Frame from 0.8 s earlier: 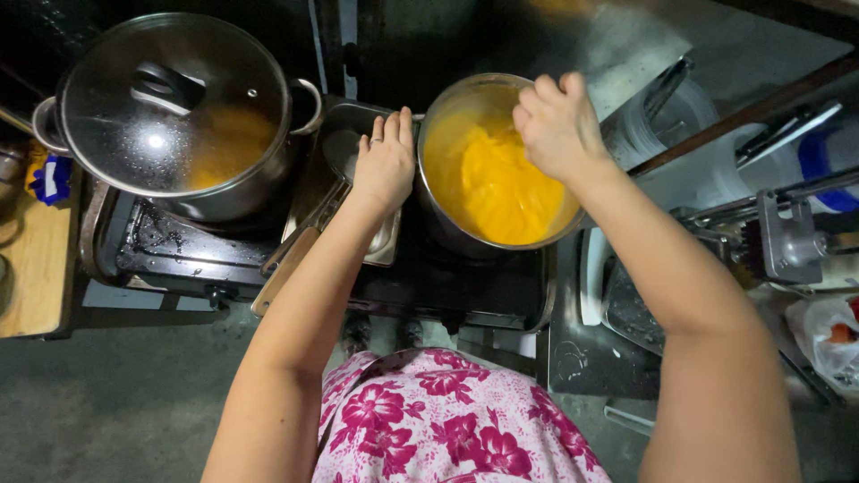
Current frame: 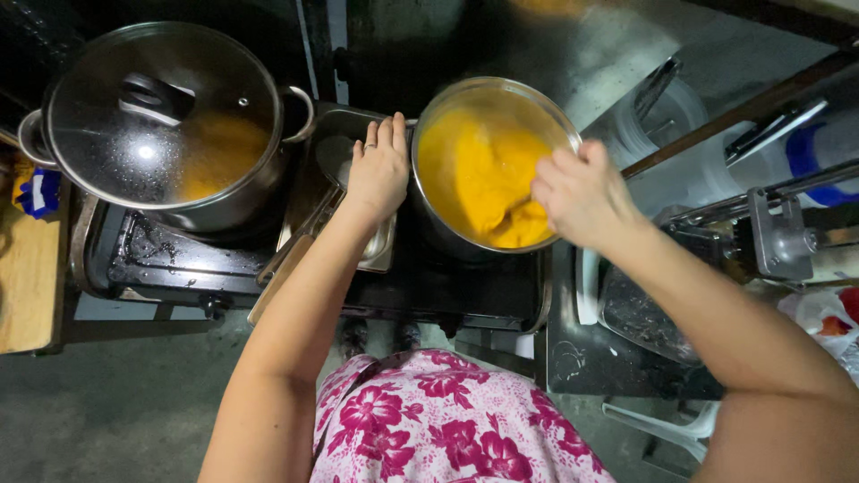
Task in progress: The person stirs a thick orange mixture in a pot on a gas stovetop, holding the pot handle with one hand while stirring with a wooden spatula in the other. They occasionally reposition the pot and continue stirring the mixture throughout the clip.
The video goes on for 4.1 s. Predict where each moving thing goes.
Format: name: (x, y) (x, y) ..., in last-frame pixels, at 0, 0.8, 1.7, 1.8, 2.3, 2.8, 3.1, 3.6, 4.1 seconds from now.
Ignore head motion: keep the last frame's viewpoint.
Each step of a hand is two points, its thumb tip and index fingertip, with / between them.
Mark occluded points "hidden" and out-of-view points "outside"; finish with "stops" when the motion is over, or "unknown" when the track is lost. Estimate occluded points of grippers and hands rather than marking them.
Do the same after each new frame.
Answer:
wooden spatula: (529, 204) (536, 180) (539, 137) (543, 135) (581, 203) (494, 168) (538, 140) (511, 138) (479, 213)
right hand: (548, 201)/(545, 198) (547, 186)/(547, 182) (541, 131)/(544, 129) (549, 130)/(553, 126) (587, 202)/(600, 192) (503, 163)/(519, 158) (552, 135)/(574, 124) (519, 132)/(535, 124) (486, 205)/(500, 199)

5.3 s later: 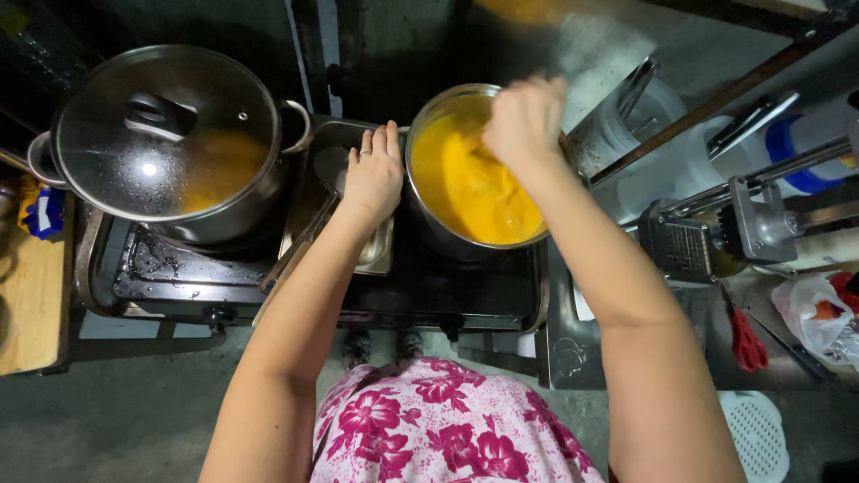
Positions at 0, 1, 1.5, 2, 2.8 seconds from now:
wooden spatula: (491, 145) (514, 130) (512, 139) (482, 210) (546, 134)
right hand: (493, 127)/(508, 115) (525, 122)/(549, 108) (525, 115)/(533, 108) (489, 202)/(496, 189) (571, 111)/(585, 90)

